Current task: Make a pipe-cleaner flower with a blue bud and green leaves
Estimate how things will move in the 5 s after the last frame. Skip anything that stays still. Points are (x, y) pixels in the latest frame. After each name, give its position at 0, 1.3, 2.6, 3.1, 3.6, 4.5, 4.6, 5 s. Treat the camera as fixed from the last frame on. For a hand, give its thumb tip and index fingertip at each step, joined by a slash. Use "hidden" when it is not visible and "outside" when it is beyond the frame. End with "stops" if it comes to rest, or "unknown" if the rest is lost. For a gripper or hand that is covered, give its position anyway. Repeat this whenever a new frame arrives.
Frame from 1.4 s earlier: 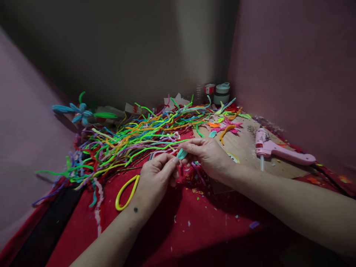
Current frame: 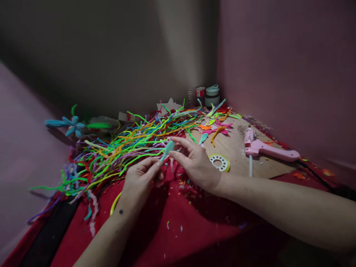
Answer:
mint pipe-cleaner petal: (168, 150) (199, 136) stops
mint pipe cleaner: hidden hidden hidden (122, 126) (179, 145) (168, 159) (169, 164) (168, 165)
left hand: (165, 161)/(164, 168) (131, 150)/(131, 151) (115, 148)/(116, 150) (116, 142)/(113, 143) (164, 160)/(170, 159) (162, 148)/(163, 157) (165, 152)/(166, 161) (166, 154)/(167, 156)
right hand: (171, 152)/(168, 144) (162, 213)/(168, 212) (160, 205)/(164, 206) (160, 204)/(164, 206) (170, 145)/(168, 153) (168, 152)/(166, 154) (168, 159)/(166, 163) (167, 164)/(165, 175)

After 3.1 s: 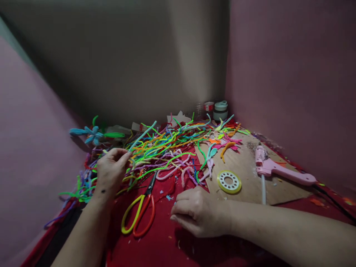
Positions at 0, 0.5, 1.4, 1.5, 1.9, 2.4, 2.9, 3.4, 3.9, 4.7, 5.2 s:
mint pipe cleaner: (139, 138) (192, 159) (182, 174) (183, 178) (181, 180) (181, 183) (179, 179) (178, 175) (177, 178) (179, 181) (180, 181)
left hand: (133, 153)/(130, 154) (176, 173)/(181, 172) (177, 163)/(177, 172) (180, 167)/(180, 175) (181, 169)/(180, 170) (179, 172)/(175, 180) (175, 169)/(169, 181) (179, 172)/(179, 182) (176, 170)/(169, 187) (179, 171)/(173, 185) (179, 173)/(176, 185)
right hand: (174, 220)/(177, 222) (185, 160)/(181, 167) (183, 166)/(179, 168) (181, 173)/(179, 177) (180, 179)/(178, 190) (181, 177)/(180, 182) (181, 179)/(178, 180) (181, 175)/(182, 178) (179, 183)/(188, 196) (179, 182)/(180, 191) (181, 184)/(181, 191)

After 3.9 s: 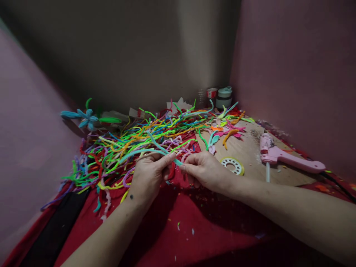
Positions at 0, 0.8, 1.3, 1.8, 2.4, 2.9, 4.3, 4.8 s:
mint pipe cleaner: (177, 162) (180, 165) (180, 165) (179, 161) (178, 171) (178, 166) (180, 167) (181, 170)
left hand: (177, 153)/(169, 171) (179, 154)/(173, 168) (180, 157)/(176, 169) (174, 165)/(184, 158) (182, 168)/(171, 178) (180, 169)/(181, 166) (177, 166)/(176, 175) (178, 165)/(178, 170)
right hand: (180, 167)/(188, 179) (179, 167)/(181, 175) (181, 168)/(181, 175) (184, 165)/(185, 168) (185, 175)/(185, 180) (182, 166)/(185, 174) (182, 164)/(182, 172) (180, 174)/(188, 180)

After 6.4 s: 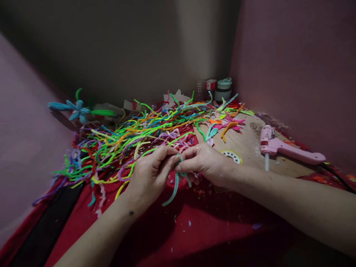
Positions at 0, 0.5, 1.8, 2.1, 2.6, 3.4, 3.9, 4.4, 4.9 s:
mint pipe cleaner: (179, 165) (185, 150) (182, 147) (184, 150) (184, 152) (181, 155) (184, 152) stops
left hand: (177, 158)/(178, 158) (186, 160)/(187, 166) (181, 158)/(182, 159) (182, 166)/(185, 166) (183, 167)/(186, 168) (186, 162)/(174, 164) (184, 163)/(180, 153) (184, 173)/(182, 173) (184, 159)/(184, 166)
right hand: (175, 169)/(184, 174) (180, 149)/(190, 151) (179, 151)/(183, 154) (180, 154)/(183, 157) (181, 157)/(185, 159) (174, 160)/(184, 162) (179, 153)/(183, 154) (182, 144)/(189, 147) (178, 149)/(183, 156)

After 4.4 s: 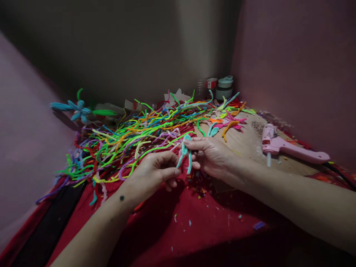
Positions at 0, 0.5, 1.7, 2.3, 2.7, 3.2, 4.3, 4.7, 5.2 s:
mint pipe cleaner: (186, 148) (185, 150) (180, 145) (179, 147) (188, 160) (187, 157) (172, 164) (174, 166) (173, 158)
left hand: (185, 173)/(182, 172) (184, 159)/(184, 166) (182, 157)/(181, 153) (183, 159)/(182, 159) (186, 164)/(184, 166) (178, 162)/(177, 165) (175, 155)/(177, 156) (173, 157)/(171, 164) (176, 158)/(175, 164)
right hand: (182, 143)/(189, 147) (178, 148)/(183, 156) (179, 149)/(184, 152) (178, 151)/(184, 155) (179, 147)/(182, 156) (179, 144)/(183, 152) (173, 167)/(180, 176) (173, 174)/(183, 178) (176, 172)/(181, 178)

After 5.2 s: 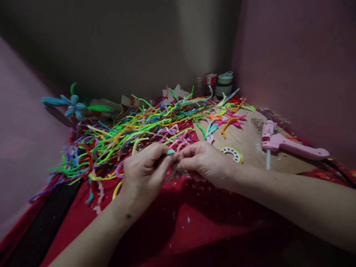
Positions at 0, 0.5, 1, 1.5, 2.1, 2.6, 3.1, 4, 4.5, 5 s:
mint pipe cleaner: (171, 155) (178, 146) (180, 138) (179, 141) (180, 142) (179, 146) (179, 147) (179, 147) (179, 147) (182, 140)
left hand: (174, 155)/(173, 161) (170, 160)/(172, 164) (177, 147)/(177, 145) (183, 150)/(182, 149) (180, 151)/(180, 152) (176, 152)/(173, 158) (181, 152)/(176, 162) (181, 154)/(178, 161) (182, 156)/(180, 158) (180, 155)/(178, 151)
right hand: (174, 169)/(180, 175) (176, 155)/(183, 164) (179, 145)/(185, 150) (180, 147)/(185, 156) (178, 151)/(179, 154) (181, 138)/(185, 146) (182, 140)/(184, 143) (181, 130)/(179, 149) (178, 139)/(180, 152) (177, 148)/(178, 155)

